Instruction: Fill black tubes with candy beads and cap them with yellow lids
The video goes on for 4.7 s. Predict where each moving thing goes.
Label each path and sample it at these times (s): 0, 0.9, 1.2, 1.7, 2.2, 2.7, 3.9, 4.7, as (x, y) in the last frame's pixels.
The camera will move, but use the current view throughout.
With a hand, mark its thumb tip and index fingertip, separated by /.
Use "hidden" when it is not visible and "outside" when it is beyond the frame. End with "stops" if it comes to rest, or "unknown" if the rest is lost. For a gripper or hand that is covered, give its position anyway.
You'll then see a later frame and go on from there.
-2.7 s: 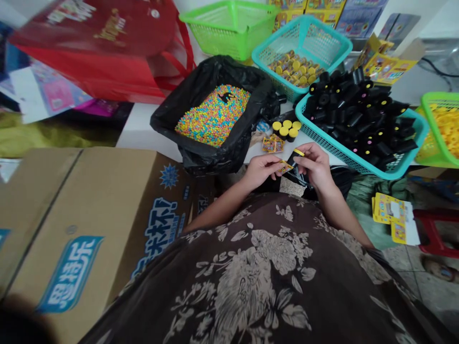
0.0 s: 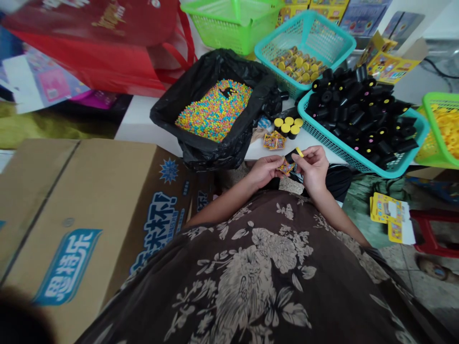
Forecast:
black tube with yellow lid: (294, 156) (296, 155) (295, 156) (293, 159) (297, 159) (295, 162) (303, 157) (305, 163)
right hand: (292, 153)/(306, 155) (296, 150)/(308, 154) (296, 151)/(306, 154) (288, 155)/(301, 156) (292, 155)/(302, 155) (291, 158)/(303, 158) (303, 155)/(308, 151) (303, 160)/(301, 155)

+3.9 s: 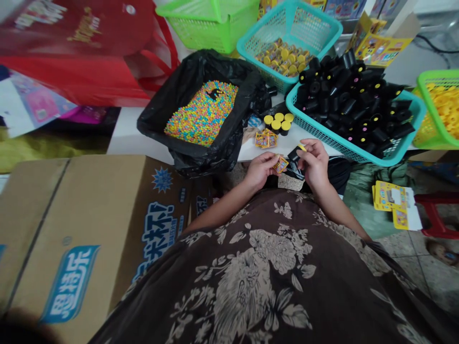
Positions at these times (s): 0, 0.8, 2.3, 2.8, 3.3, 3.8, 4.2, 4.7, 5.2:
black tube with yellow lid: (296, 153) (299, 158) (284, 163) (284, 163) (283, 165) (286, 164) (285, 161) (287, 161) (291, 159)
left hand: (284, 153)/(281, 158) (285, 163)/(276, 166) (290, 169)/(282, 164) (284, 160)/(278, 158) (286, 159)/(278, 161) (288, 155)/(281, 157) (286, 155)/(278, 156) (288, 157)/(281, 151) (289, 146)/(288, 155)
right hand: (295, 150)/(300, 146) (295, 156)/(294, 151) (282, 160)/(281, 162) (274, 176)/(278, 159) (282, 164)/(284, 162) (283, 164)/(284, 161) (276, 171)/(281, 159) (282, 167)/(284, 155) (288, 161)/(291, 152)

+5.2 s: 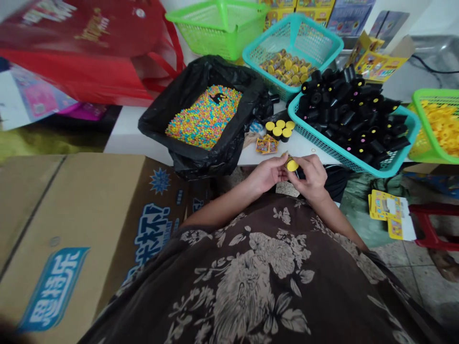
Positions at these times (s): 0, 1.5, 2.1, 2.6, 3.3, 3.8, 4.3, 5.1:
black tube with yellow lid: (291, 166) (294, 161) (292, 161) (293, 160) (282, 50) hidden hidden hidden
yellow printed label sleeve: (288, 169) (294, 159) (291, 157) (292, 156) (282, 50) hidden hidden hidden
left hand: (289, 154)/(288, 162) (292, 154)/(295, 158) (292, 154)/(291, 160) (296, 154)/(292, 162) (288, 51)/(279, 48) (297, 47)/(290, 44) (308, 19)/(297, 36) (252, 142)/(258, 137)
right hand: (288, 168)/(291, 160) (288, 169)/(295, 155) (292, 167)/(289, 158) (294, 166)/(291, 161) (297, 161)/(294, 159) (294, 163)/(291, 159) (296, 160)/(294, 161) (283, 140)/(286, 131)

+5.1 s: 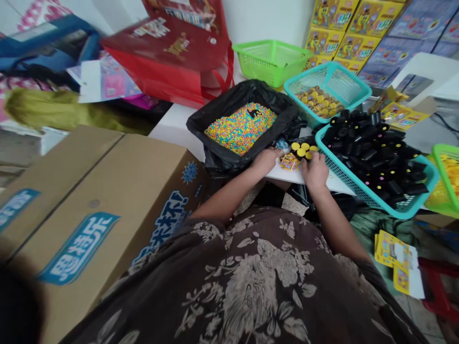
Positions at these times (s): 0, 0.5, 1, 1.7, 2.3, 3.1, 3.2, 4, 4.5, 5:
black tube with yellow lid: (309, 157) (310, 168) (297, 171) (303, 173) (307, 183) (312, 179) (313, 178) (321, 179) (315, 184) (313, 185)
yellow printed label sleeve: (288, 161) (289, 161) (292, 162) (294, 163) (295, 176) (299, 183) (300, 182) (305, 188) stops
left hand: (274, 157)/(280, 153) (288, 161)/(281, 162) (288, 156)/(285, 161) (299, 164)/(287, 169) (300, 177)/(291, 182) (308, 190)/(298, 187) (308, 190)/(301, 186) (311, 184)/(309, 180) (308, 180)/(306, 177) (311, 178)/(310, 181)
right hand: (304, 161)/(308, 153) (303, 167)/(310, 162) (291, 171)/(293, 160) (298, 170)/(297, 164) (301, 180)/(301, 177) (310, 174)/(309, 170) (309, 174)/(309, 169) (310, 173)/(308, 170) (304, 179)/(303, 177) (313, 184)/(308, 178)

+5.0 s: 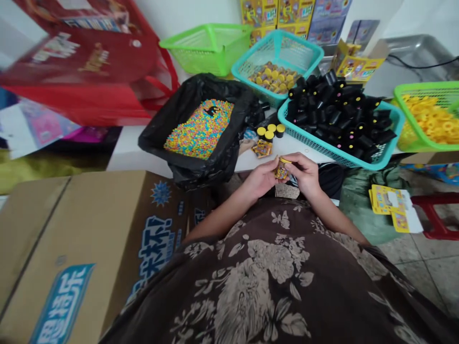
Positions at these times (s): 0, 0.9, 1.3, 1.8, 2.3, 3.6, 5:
yellow printed label sleeve: (282, 173) (278, 173) (284, 162) (280, 158) (280, 157) (281, 158) (279, 161)
left hand: (284, 159)/(284, 162) (282, 157)/(274, 163) (277, 150)/(275, 162) (278, 154)/(277, 153) (278, 153)/(277, 153) (280, 154)/(280, 156) (281, 156)/(278, 159)

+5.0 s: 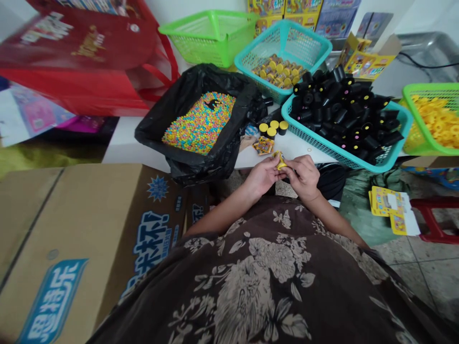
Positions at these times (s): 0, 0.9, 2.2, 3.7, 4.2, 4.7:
yellow printed label sleeve: (280, 160) (275, 169) (283, 169) (281, 155) stops
left hand: (282, 154)/(280, 158) (281, 161)/(275, 154) (290, 168)/(283, 161) (281, 158)/(284, 152) stops
right hand: (283, 169)/(280, 163) (284, 171)/(283, 159) (276, 173)/(281, 163) (275, 168)/(279, 156) stops

